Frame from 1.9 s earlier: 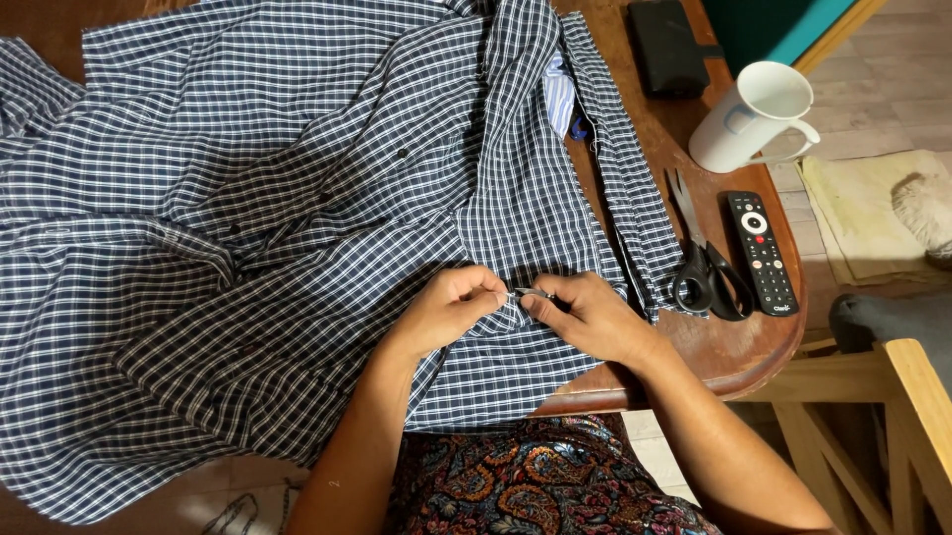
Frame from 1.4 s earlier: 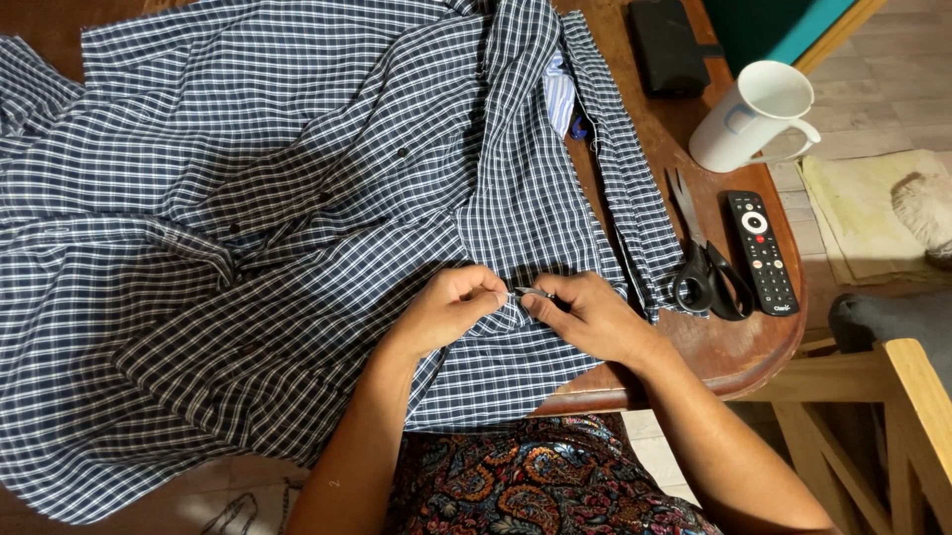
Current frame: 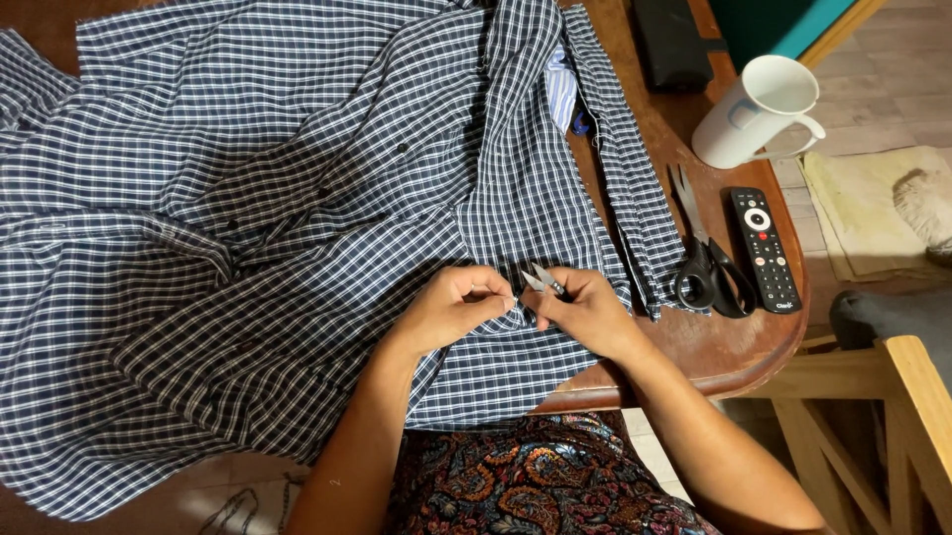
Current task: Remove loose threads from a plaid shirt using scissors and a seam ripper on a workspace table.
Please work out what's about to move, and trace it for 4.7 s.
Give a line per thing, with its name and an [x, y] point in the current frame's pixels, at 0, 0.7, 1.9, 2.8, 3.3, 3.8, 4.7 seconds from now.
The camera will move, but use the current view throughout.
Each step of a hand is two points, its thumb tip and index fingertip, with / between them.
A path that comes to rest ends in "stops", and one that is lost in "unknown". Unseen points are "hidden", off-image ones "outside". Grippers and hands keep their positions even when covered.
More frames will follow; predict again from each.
right hand: [525, 299]/[533, 314] [528, 306]/[553, 327] [529, 305]/[544, 326] [524, 303]/[538, 324] [529, 289]/[535, 309] stops

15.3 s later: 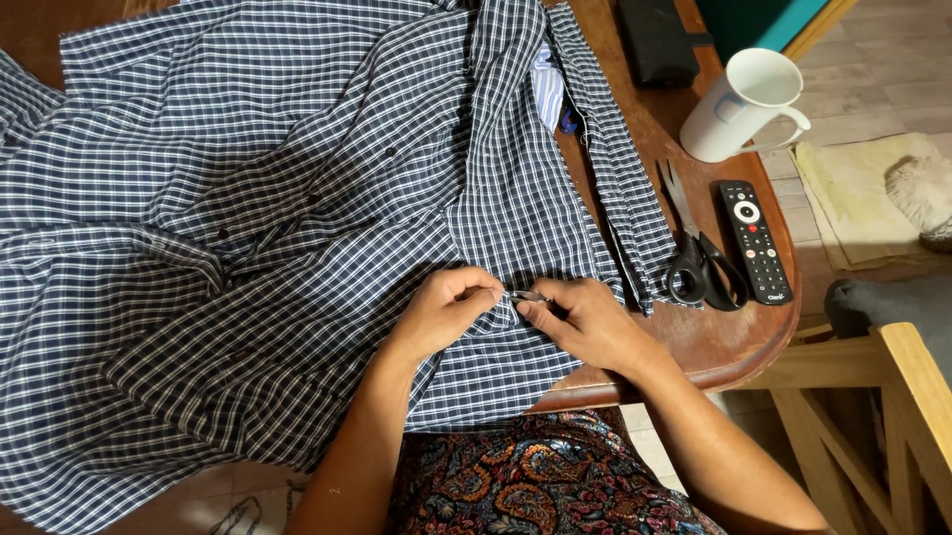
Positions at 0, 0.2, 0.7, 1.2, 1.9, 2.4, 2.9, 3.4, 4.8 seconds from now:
right hand: [522, 309]/[537, 326] [520, 307]/[537, 326] [520, 310]/[536, 326] [519, 308]/[538, 325] [518, 309]/[534, 325] [520, 309]/[537, 328] [518, 308]/[534, 324] [520, 308]/[537, 327] [512, 307]/[520, 308]

